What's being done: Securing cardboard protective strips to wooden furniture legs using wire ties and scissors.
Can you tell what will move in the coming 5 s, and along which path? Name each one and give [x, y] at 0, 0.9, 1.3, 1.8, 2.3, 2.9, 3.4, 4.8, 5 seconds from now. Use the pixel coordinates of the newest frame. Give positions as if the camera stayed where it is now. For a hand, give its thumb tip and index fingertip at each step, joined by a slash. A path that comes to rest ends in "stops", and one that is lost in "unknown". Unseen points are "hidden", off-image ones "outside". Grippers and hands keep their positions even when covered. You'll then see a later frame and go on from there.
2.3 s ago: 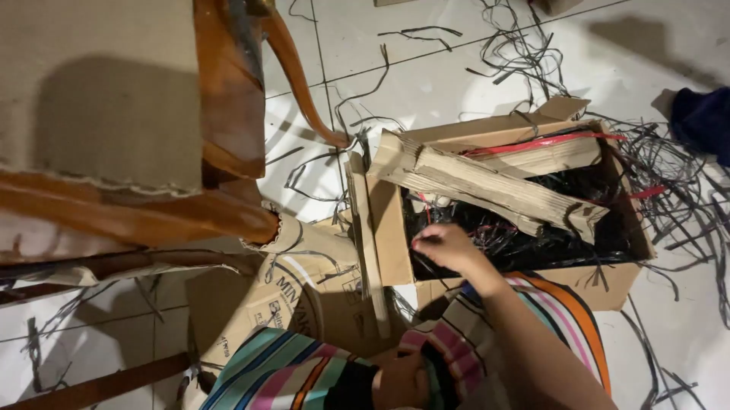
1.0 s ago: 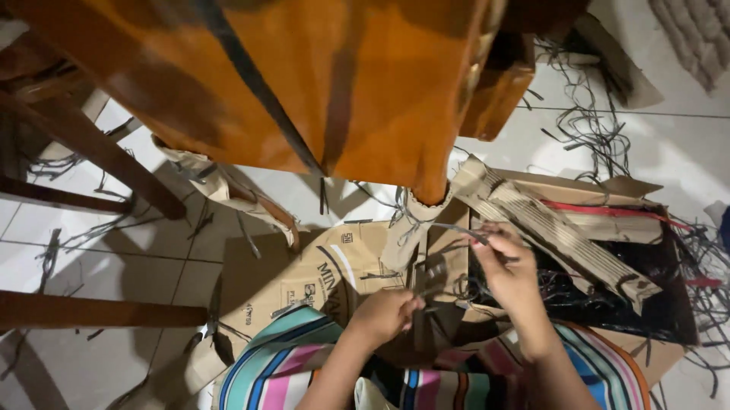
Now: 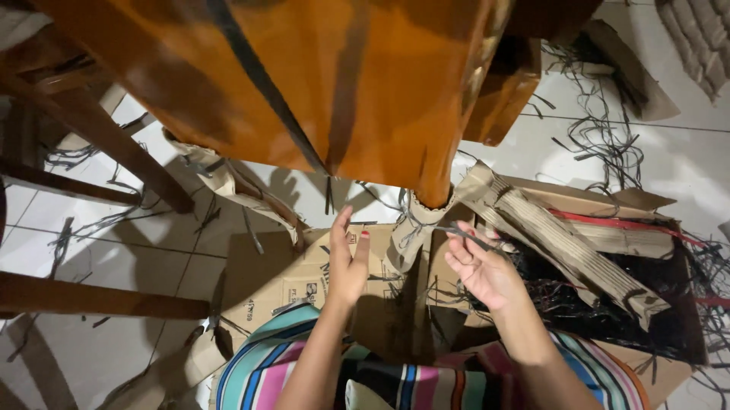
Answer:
black plastic tie string: [439, 239] [413, 232] [407, 252] [404, 288] [409, 279] [396, 271] [395, 262] [416, 248] [415, 247]
left hand: [364, 235]/[350, 204] [386, 227]/[393, 221] [378, 243]/[376, 248] [394, 297]/[399, 287] [400, 286]/[408, 280] [393, 262]/[396, 257] [386, 258]/[381, 226] [361, 243]/[366, 241] [373, 236]/[381, 240]
right hand: [471, 239]/[461, 224] [448, 238]/[441, 233] [442, 243]/[433, 248] [423, 293]/[417, 290] [413, 299]/[414, 280] [415, 273]/[402, 272] [410, 267]/[404, 268] [450, 235]/[447, 245] [465, 232]/[457, 239]

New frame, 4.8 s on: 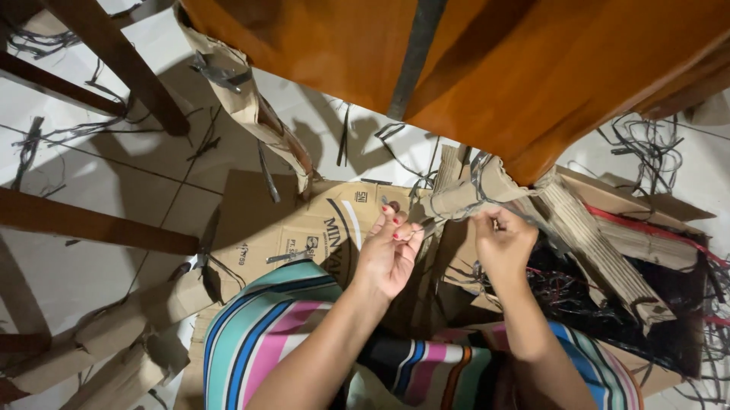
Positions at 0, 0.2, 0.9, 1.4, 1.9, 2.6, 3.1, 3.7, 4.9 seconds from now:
black plastic tie string: [443, 221] [441, 220] [459, 225] [446, 235] [447, 233] [453, 227] [453, 227] [455, 227] [459, 225]
left hand: [386, 208]/[392, 207] [402, 203]/[410, 207] [445, 230]/[447, 221] [448, 228]/[447, 216] [448, 230]/[445, 220] [449, 236]/[447, 223] [448, 236]/[448, 223] [453, 235]/[449, 223] [457, 223]/[454, 232]
right hand: [480, 212]/[476, 222] [493, 212]/[486, 218] [466, 239]/[466, 239] [437, 254]/[431, 250] [448, 244]/[459, 234] [456, 229]/[460, 229] [455, 225]/[459, 220] [455, 224]/[461, 220] [464, 230]/[465, 220]

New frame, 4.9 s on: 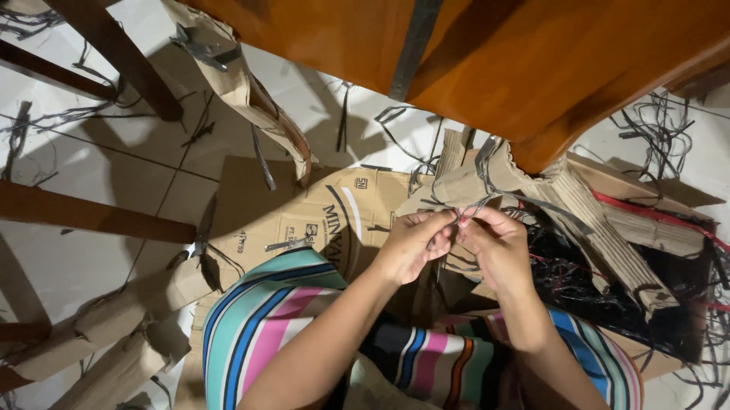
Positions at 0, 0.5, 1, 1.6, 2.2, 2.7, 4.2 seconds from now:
black plastic tie string: [456, 216] [456, 214] [444, 209] [440, 210] [405, 222] stops
black plastic tie string: hidden hidden hidden hidden [463, 263] [465, 240] [484, 253]
left hand: [454, 215]/[452, 224] [456, 217]/[449, 224] [419, 212]/[422, 219] [419, 221]/[421, 231] [433, 303]/[429, 276] [449, 259]/[449, 234] [437, 296]/[433, 307]
right hand: [462, 222]/[463, 212] [460, 216]/[463, 215] [469, 206]/[473, 205] [470, 200]/[472, 195] [498, 244]/[489, 235] [480, 229]/[473, 220] [540, 206]/[551, 189]

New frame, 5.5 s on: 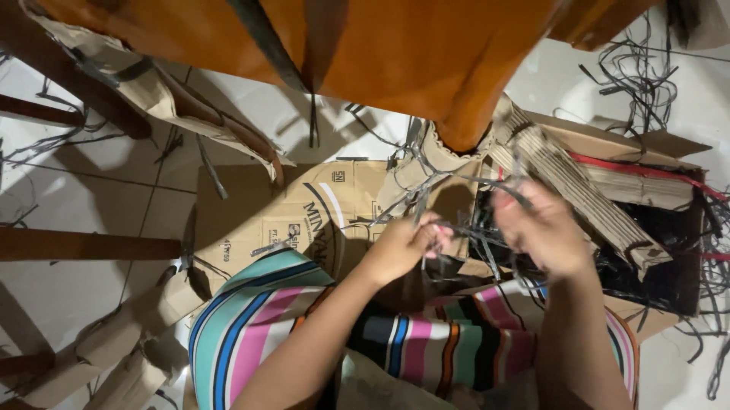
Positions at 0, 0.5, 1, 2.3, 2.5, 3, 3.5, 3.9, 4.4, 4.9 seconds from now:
black plastic tie string: [470, 231] [458, 217] [473, 234] [427, 249] [418, 255] [429, 258] [405, 253] [408, 240] [416, 206] [415, 202]
left hand: [437, 227]/[448, 229] [429, 215]/[440, 214] [428, 263]/[430, 257] [376, 274]/[381, 289] [359, 296]/[355, 309] [357, 307]/[356, 291] [377, 265]/[373, 278] [399, 249]/[397, 236] [357, 234]/[358, 234] [350, 194]/[343, 166]
right hand: [502, 196]/[495, 200] [494, 201]/[482, 218] [515, 188]/[493, 171] [473, 233]/[468, 237] [483, 220]/[473, 225] [479, 215]/[462, 221] [460, 328]/[426, 270] [390, 265]/[394, 251] [468, 211]/[471, 211] [462, 179]/[464, 180]

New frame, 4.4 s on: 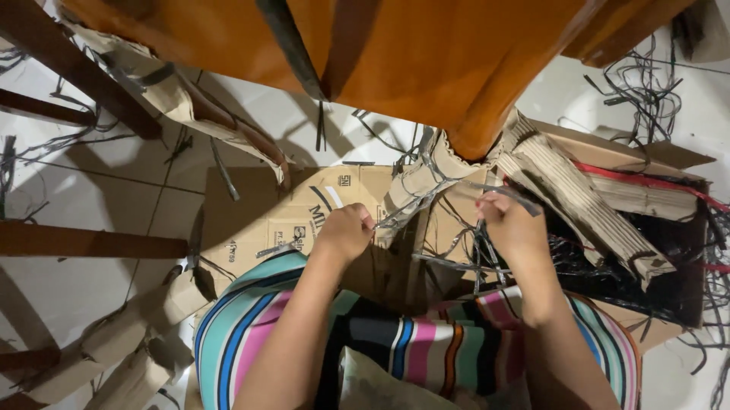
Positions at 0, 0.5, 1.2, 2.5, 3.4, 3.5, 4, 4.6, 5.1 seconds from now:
black plastic tie string: [428, 203] [428, 197] [415, 199] [410, 228] [415, 226] [417, 224] [415, 218] [414, 220] [403, 229]
left hand: [369, 230]/[369, 229] [365, 188]/[358, 161] [369, 171]/[365, 154] [415, 257]/[414, 255] [411, 223]/[408, 218] [414, 222]/[410, 219] [419, 230]/[414, 227] [428, 250]/[422, 240] [403, 251]/[397, 240]
right hand: [480, 208]/[483, 208] [475, 175]/[477, 176] [448, 191]/[443, 193] [416, 226]/[411, 226] [432, 237]/[420, 230] [436, 232]/[423, 225] [413, 218]/[421, 210] [425, 216]/[422, 208] [409, 234]/[414, 228]

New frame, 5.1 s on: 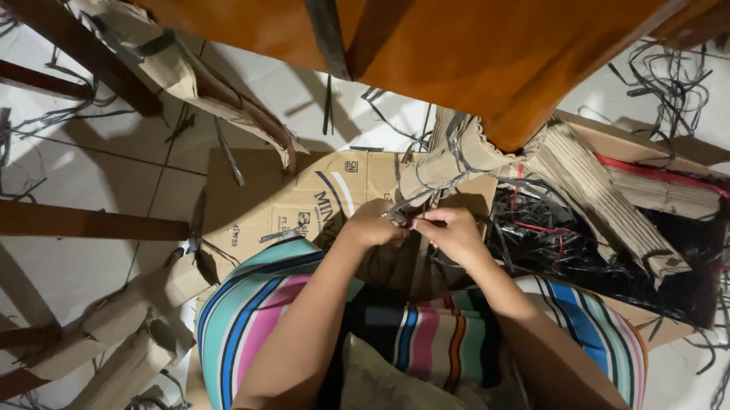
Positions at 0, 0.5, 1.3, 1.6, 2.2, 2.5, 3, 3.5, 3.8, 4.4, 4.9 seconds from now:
black plastic tie string: [409, 220] [414, 224] [407, 215] [410, 206] [410, 198] [423, 190] [414, 200] [419, 194] [422, 195] [426, 196] [415, 210]
left hand: [409, 243]/[402, 231] [395, 244]/[401, 231] [371, 233]/[388, 237] [366, 225]/[379, 232] [370, 209]/[381, 223] [403, 195]/[404, 202] [388, 189]/[397, 198] [387, 183]/[400, 198] [393, 184]/[401, 186] [409, 201]/[405, 191] [413, 193]/[403, 192]
right hand: [416, 225]/[421, 218] [437, 236]/[439, 241] [421, 230]/[431, 238] [427, 218]/[431, 220] [439, 195]/[450, 197] [438, 196]/[440, 195] [428, 220]/[432, 222] [438, 192]/[444, 199] [446, 189]/[455, 200] [443, 192]/[449, 193] [401, 241]/[411, 249]

